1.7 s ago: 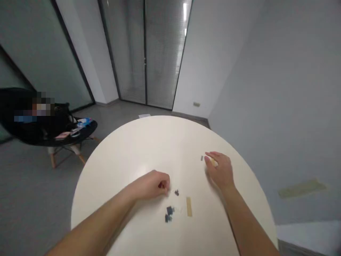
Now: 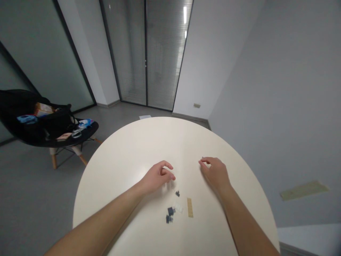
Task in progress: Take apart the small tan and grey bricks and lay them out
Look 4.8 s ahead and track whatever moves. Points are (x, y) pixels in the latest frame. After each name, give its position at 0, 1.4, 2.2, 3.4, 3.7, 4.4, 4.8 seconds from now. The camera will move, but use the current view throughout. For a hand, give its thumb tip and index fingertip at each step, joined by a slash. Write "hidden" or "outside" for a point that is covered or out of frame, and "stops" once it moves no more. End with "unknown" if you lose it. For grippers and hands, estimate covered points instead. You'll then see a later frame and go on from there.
long tan plate: (190, 208) (190, 208) (190, 208) (186, 186) (181, 179) (203, 169) (203, 170)
left hand: (172, 177)/(172, 171) (174, 178)/(172, 176) (174, 178)/(173, 179) (179, 189)/(178, 186) (180, 187)/(178, 190) (174, 182)/(176, 181) (175, 182)/(176, 182)
right hand: (201, 161)/(201, 162) (209, 163)/(205, 155) (195, 215)/(191, 195) (188, 190)/(186, 187) (184, 179)/(184, 176) (206, 165)/(204, 163) (205, 165)/(203, 165)

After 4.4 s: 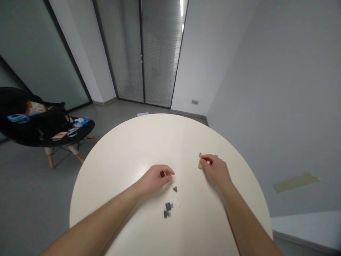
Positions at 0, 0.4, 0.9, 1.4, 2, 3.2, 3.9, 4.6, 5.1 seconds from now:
small white brick: hidden hidden hidden hidden hidden (171, 173) (173, 173) (225, 165) (223, 166)
left hand: (171, 178)/(173, 177) (172, 178)/(173, 178) (173, 178)/(173, 180) (170, 180)/(175, 181) (169, 187)/(173, 189) (174, 174)/(173, 169) (176, 172)/(172, 170) (176, 176)/(174, 177) (173, 181)/(173, 182)
right hand: (203, 160)/(201, 159) (202, 161)/(200, 160) (203, 165)/(202, 169) (203, 161)/(202, 165) (195, 161)/(193, 161) (173, 179)/(171, 173) (174, 176)/(172, 173) (228, 164)/(229, 164) (226, 166)/(225, 165)

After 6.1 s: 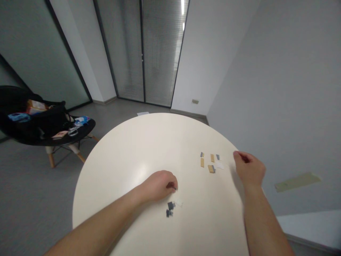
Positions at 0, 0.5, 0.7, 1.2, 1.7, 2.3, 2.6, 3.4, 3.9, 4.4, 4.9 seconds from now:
small dark grey brick: (175, 188) (177, 176) (177, 176) (179, 178) (200, 163) (200, 170) stops
small dark grey brick: (168, 213) (168, 213) (168, 213) (168, 213) (168, 213) (168, 213) (168, 213) (168, 197) (169, 196) (178, 176) (179, 176)
left hand: (172, 190)/(176, 192) (176, 178)/(171, 172) (176, 178)/(171, 172) (178, 179)/(172, 172) (179, 179)/(175, 176) (174, 190)/(177, 192) (172, 211)/(177, 207) (163, 197)/(172, 200) (166, 198)/(168, 198) (181, 176)/(178, 175) (181, 174)/(180, 178)
right hand: (236, 153)/(235, 154) (185, 176)/(182, 169) (180, 182)/(172, 176) (181, 181)/(174, 177) (202, 163)/(200, 163) (201, 169)/(199, 172) (201, 169)/(199, 171) (201, 164)/(199, 165) (201, 163)/(199, 164) (183, 177)/(178, 175) (182, 177)/(178, 175)

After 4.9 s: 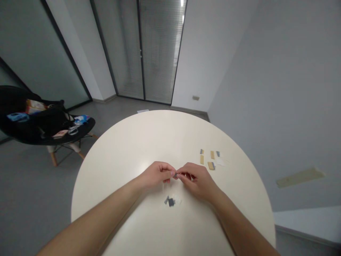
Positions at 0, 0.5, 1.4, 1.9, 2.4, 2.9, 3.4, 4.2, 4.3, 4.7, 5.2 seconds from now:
small dark grey brick: (175, 175) (175, 172) (202, 170) (200, 168) hidden hidden hidden hidden hidden hidden hidden
small light grey plate: (167, 200) (167, 200) (167, 200) (167, 200) (167, 200) (170, 189) (173, 178) stops
left hand: (178, 173)/(177, 177) (177, 170)/(175, 175) (174, 171)/(176, 176) (177, 180)/(177, 182) (166, 208)/(171, 196) (166, 194)/(170, 192) (175, 182)/(169, 174) (175, 174)/(170, 170) (176, 175)/(170, 171) (177, 178)/(171, 172) (177, 178)/(170, 171)
right hand: (179, 176)/(174, 175) (176, 175)/(173, 171) (205, 169)/(202, 172) (204, 169)/(200, 171) (199, 166)/(197, 165) (196, 163)/(194, 163) (178, 181)/(173, 178) (176, 181)/(176, 178) (176, 181)/(177, 179) (175, 183)/(174, 178) (176, 182)/(173, 176)

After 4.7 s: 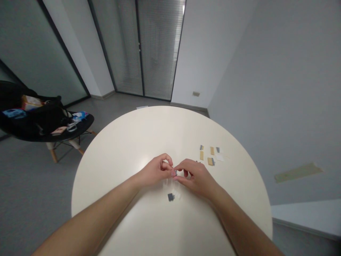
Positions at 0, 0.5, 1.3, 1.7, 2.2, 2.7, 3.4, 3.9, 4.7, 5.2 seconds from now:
small light grey plate: (175, 171) (174, 171) (206, 149) (193, 158) stops
dark grey square plate: (170, 197) (170, 197) (169, 195) (171, 193) (172, 189) (174, 185) (175, 179) (178, 170) stops
left hand: (177, 172)/(171, 167) (178, 173)/(170, 166) (168, 204)/(168, 198) (167, 190)/(172, 195) (170, 185)/(173, 188) (168, 187)/(175, 185) (175, 183)/(173, 182) (177, 168)/(177, 174) stops
right hand: (175, 178)/(174, 172) (176, 177)/(173, 171) (206, 152)/(207, 149) (194, 160)/(193, 157) (192, 162)/(193, 159) (193, 160)/(191, 159) (191, 160)/(190, 158) (179, 173)/(178, 169) stops

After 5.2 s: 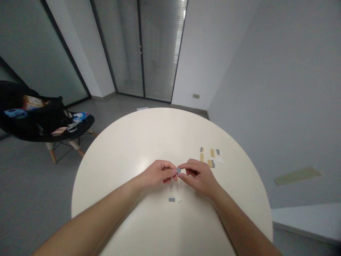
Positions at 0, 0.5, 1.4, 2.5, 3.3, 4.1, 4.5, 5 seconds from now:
dark grey square plate: (179, 171) (203, 154) (202, 170) (204, 172) hidden hidden hidden hidden
small light grey plate: (172, 200) (172, 200) (172, 200) (172, 197) (176, 168) (176, 169) (176, 170) (190, 160)
left hand: (179, 171)/(177, 176) (179, 180)/(177, 184) (171, 205)/(170, 201) (164, 198)/(168, 202) (177, 172)/(169, 170) (178, 171)/(171, 169) (178, 172)/(171, 170) (178, 173)/(171, 172)
right hand: (179, 174)/(178, 169) (203, 157)/(203, 154) (201, 170)/(204, 173) (200, 162)/(200, 162) (180, 174)/(178, 166) (178, 175)/(175, 167) (178, 174)/(175, 168) (191, 161)/(191, 157)

